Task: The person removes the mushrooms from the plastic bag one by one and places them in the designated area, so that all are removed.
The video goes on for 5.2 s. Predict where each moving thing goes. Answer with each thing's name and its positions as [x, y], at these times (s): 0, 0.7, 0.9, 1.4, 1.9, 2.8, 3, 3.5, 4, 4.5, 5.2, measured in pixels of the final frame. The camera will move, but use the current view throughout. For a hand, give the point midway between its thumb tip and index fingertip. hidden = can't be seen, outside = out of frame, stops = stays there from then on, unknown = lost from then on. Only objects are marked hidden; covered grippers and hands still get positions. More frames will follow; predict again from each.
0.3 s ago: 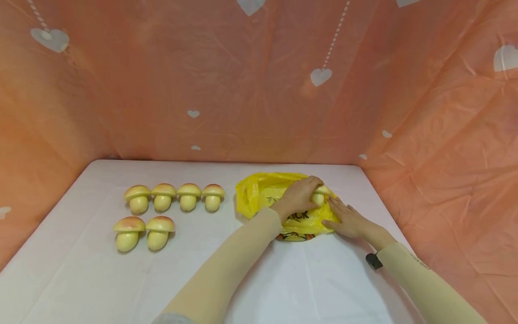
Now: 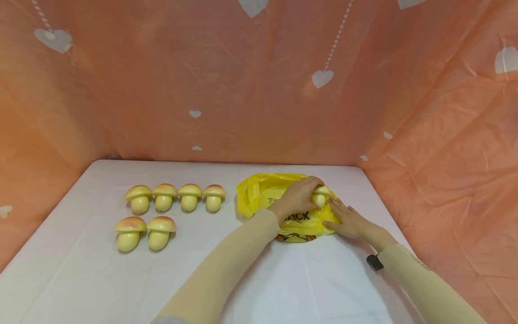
yellow toy mushroom: [321, 196] [323, 195] [322, 195] [318, 200] [289, 207] [213, 215] [197, 220] [190, 230] [190, 234] stops
left hand: [319, 195] [321, 194] [321, 195] [316, 199] [287, 208] [212, 217] [196, 222] [188, 230] [188, 234] stops

